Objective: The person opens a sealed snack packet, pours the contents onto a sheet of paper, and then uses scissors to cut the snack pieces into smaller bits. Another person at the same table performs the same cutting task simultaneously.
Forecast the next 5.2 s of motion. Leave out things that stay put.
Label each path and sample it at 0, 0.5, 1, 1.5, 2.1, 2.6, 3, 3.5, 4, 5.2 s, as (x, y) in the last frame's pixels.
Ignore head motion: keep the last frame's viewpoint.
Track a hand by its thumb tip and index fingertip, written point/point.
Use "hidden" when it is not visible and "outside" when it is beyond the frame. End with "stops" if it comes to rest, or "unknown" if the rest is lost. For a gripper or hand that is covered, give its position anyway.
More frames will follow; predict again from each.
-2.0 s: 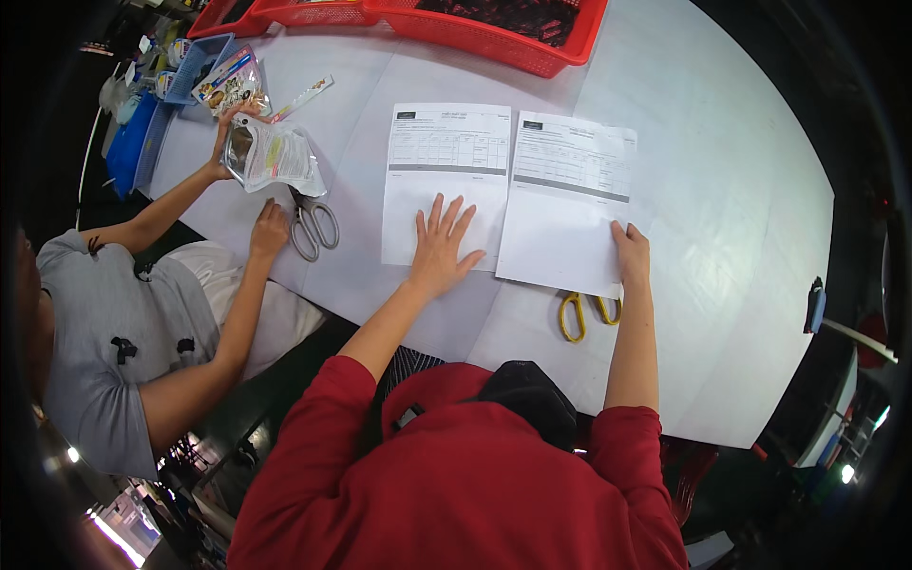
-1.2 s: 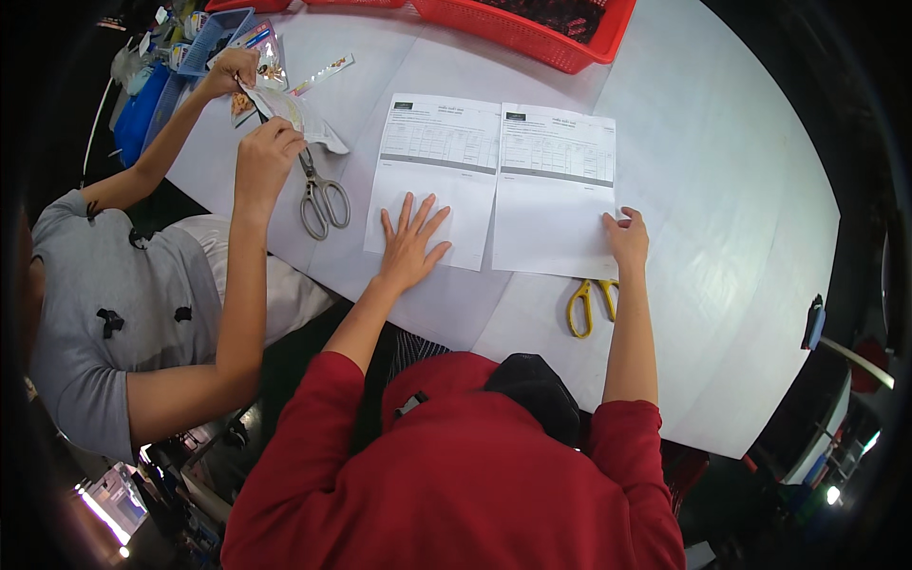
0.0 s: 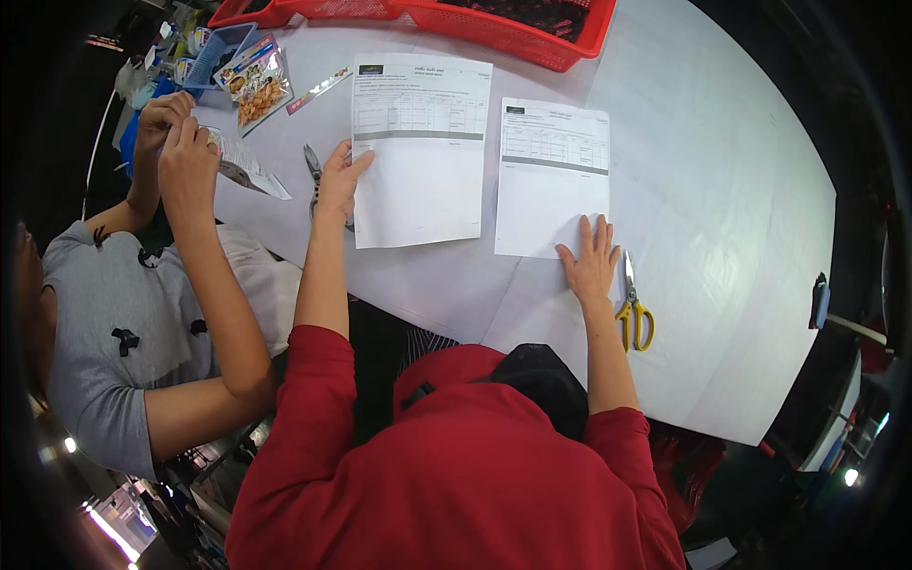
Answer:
white printed paper form: (420, 148) (451, 175) (451, 176) (438, 153) stops
yellow-handled scissors: (633, 304) (633, 304) (633, 304) (633, 304) (633, 304) (633, 304) (631, 295) (645, 303) (591, 299) (623, 294)
printed snack packet: (255, 83) (255, 83) (255, 83) (255, 83) (260, 86) (249, 44) (535, 128) (555, 403) (520, 414) (515, 257)
left hand: (371, 154)/(367, 142) (407, 177)/(402, 167) (405, 175)/(397, 169) (306, 99)/(293, 100) (230, 88)/(207, 72) (221, 46)/(220, 34) (356, 88)/(369, 72) (466, 283)/(474, 275) (525, 301)/(522, 288) (544, 195)/(549, 192)

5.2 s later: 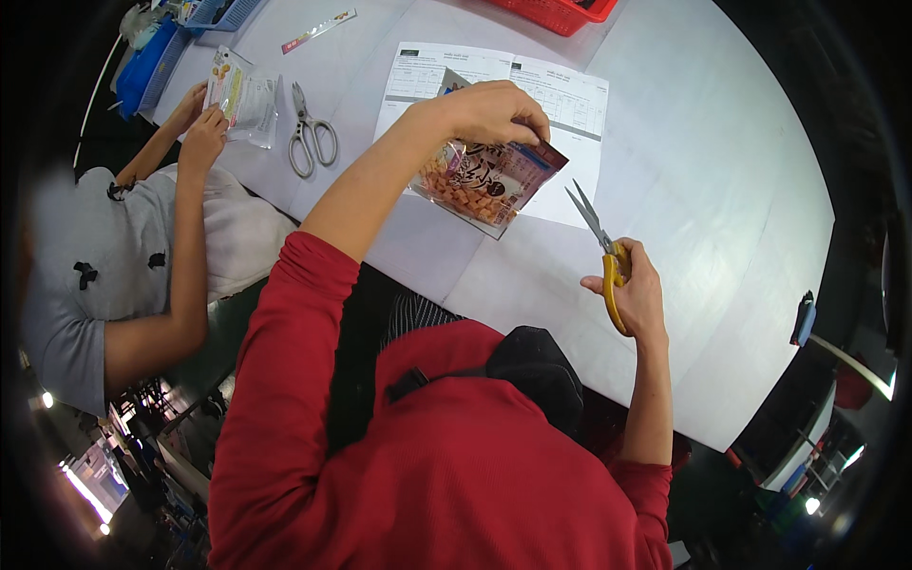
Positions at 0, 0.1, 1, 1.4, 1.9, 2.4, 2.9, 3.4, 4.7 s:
yellow-handled scissors: (607, 254) (601, 238) (591, 198) (591, 167) (595, 158) (592, 157) (576, 141) (576, 143) (558, 131)
left hand: (531, 139)/(537, 139) (533, 139)/(538, 137) (537, 136)/(542, 134) (543, 122)/(541, 120) (546, 119)/(544, 120) (547, 118)/(545, 119) (548, 120)/(545, 120) (531, 117)/(532, 115) (509, 109)/(509, 106)
right hand: (578, 281)/(618, 250) (573, 268)/(615, 235) (573, 229)/(610, 195) (576, 198)/(603, 173) (582, 191)/(601, 173) (584, 191)/(599, 173) (566, 177)/(584, 159) (570, 179)/(586, 162) (547, 164)/(567, 147)

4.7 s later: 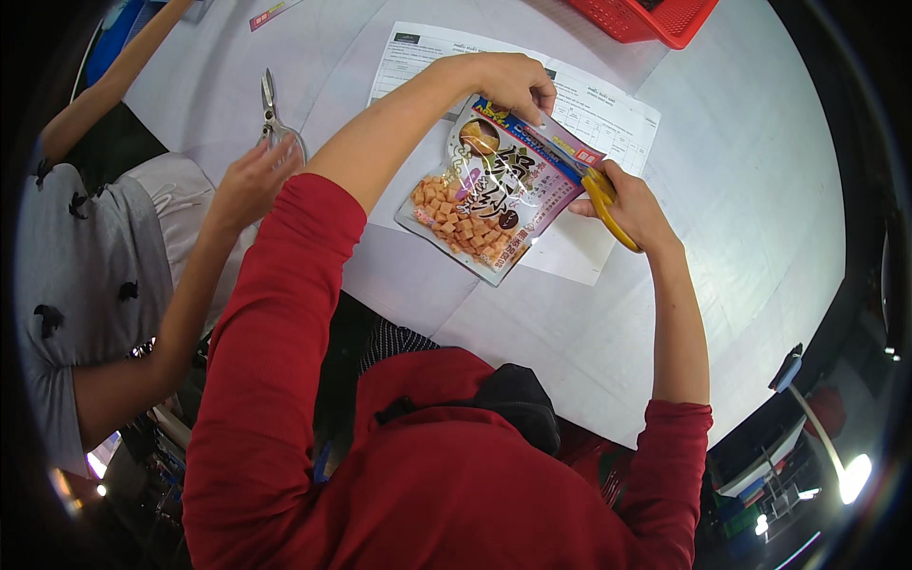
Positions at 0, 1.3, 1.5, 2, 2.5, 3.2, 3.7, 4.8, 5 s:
yellow-handled scissors: (590, 180) (572, 170) (569, 160) (559, 148) (558, 143) (671, 217) (656, 283) (652, 310) (652, 310)
printed snack packet: (494, 191) (493, 195) (493, 193) (492, 191) (493, 191) (489, 190) (488, 182) (487, 257) (490, 264)
narrow packet top strip: hidden hidden hidden (551, 117) (553, 113) (400, 6) (311, 45) hidden hidden
left hand: (534, 125)/(534, 118) (529, 120)/(531, 114) (531, 117)/(532, 110) (537, 115)/(538, 109) (539, 114)/(539, 106) (375, 26)/(378, 24) (477, 106)/(467, 94) (439, 213)/(446, 195) (479, 282)/(489, 262)
right hand: (567, 210)/(594, 180) (549, 194)/(583, 159) (547, 190)/(580, 147) (534, 177)/(575, 129) (537, 175)/(574, 133) (646, 228)/(678, 204) (643, 304)/(680, 285) (493, 268)/(504, 257) (485, 274)/(495, 253)

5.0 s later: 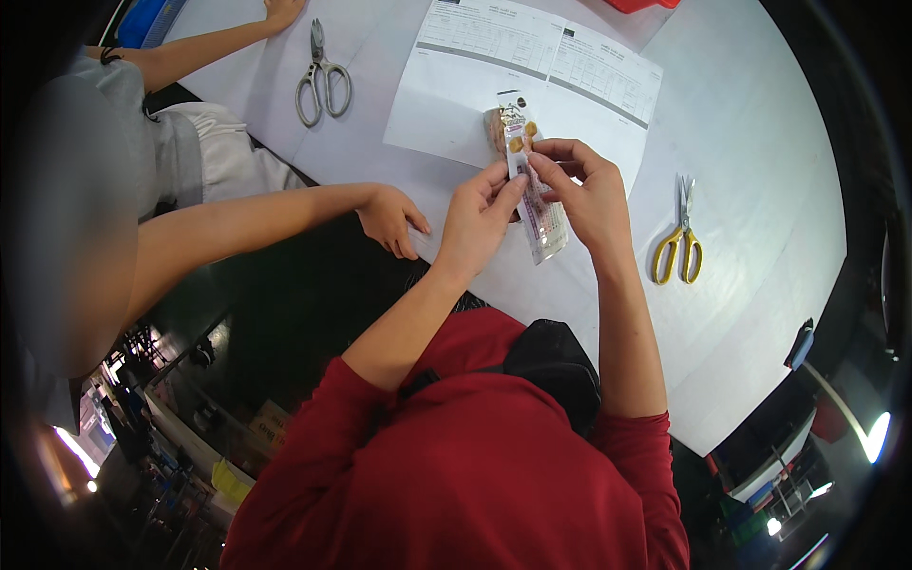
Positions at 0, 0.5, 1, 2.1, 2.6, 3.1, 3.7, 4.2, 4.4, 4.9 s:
printed snack packet: (527, 174) (526, 170) (524, 166) (536, 165) (539, 162) (542, 159) (537, 156) (536, 146) (520, 148) (504, 168)
left hand: (522, 175)/(529, 163) (528, 189)/(532, 170) (529, 190)/(535, 176) (550, 192)/(552, 175) (558, 193)/(558, 179) (562, 185)/(563, 176) (550, 182)/(554, 192) (541, 162)/(529, 171) (527, 166)/(519, 180) (443, 149)/(428, 159)
right hand: (532, 156)/(536, 149) (539, 169)/(540, 157) (536, 175)/(541, 169) (564, 180)/(566, 176) (568, 182)/(573, 179) (570, 177)/(576, 173) (549, 165)/(568, 187) (535, 149)/(539, 174) (525, 148)/(525, 173) (573, 168)/(586, 176)

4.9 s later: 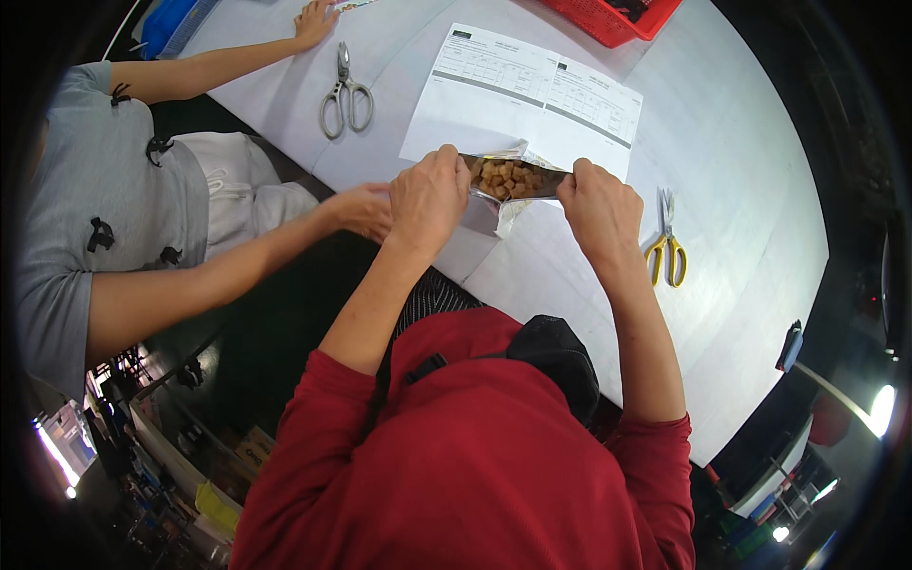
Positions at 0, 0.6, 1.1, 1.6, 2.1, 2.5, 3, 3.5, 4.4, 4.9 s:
printed snack packet: (512, 181) (510, 178) (551, 209) (665, 140) (589, 150) (593, 135) (599, 121) (602, 109) (618, 132) (621, 143)
pile of orange snack cubes: (506, 178) (507, 182) hidden hidden hidden hidden hidden (530, 98) (539, 108) (539, 108)
left hand: (462, 162)/(447, 171) (464, 155)/(453, 178) (558, 205)/(581, 174) (621, 100)/(621, 102) (517, 74)/(515, 69) (527, 84)/(540, 84) (528, 86)/(540, 83) (512, 86)/(520, 79) (580, 190)/(590, 195) (585, 183)/(598, 184)
right hand: (570, 179)/(581, 186) (530, 225)/(537, 217) (615, 236)/(617, 220) (634, 245)/(637, 188) (615, 183)/(609, 173) (628, 146)/(620, 151) (631, 118)/(623, 127) (632, 100)/(623, 98) (643, 132)/(640, 125) (659, 172)/(654, 161)

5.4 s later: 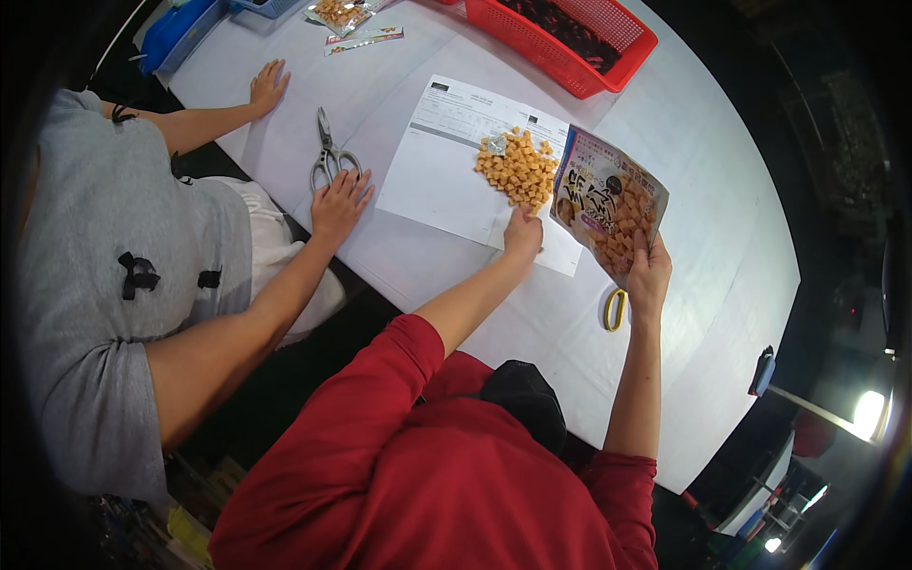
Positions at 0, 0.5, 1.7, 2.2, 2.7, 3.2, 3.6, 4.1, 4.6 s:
printed snack packet: (608, 201) (592, 188) (635, 147) (622, 179) (658, 290) (604, 225) (590, 232) (480, 9) (474, 55)
left hand: (539, 214)/(534, 210) (550, 175)/(548, 170) (521, 137)/(529, 137) (563, 229)/(573, 202) (589, 274)/(622, 236) (578, 253)/(578, 240) (544, 226)/(550, 221) (439, 19)/(444, 18) (432, 45)/(423, 35)
right hand: (639, 230)/(634, 219) (637, 217)/(632, 208) (690, 172)/(674, 172) (640, 226)/(628, 198) (644, 239)/(634, 227) (642, 280)/(641, 262) (614, 304)/(612, 291) (619, 318)/(615, 312) (611, 302)/(612, 296)

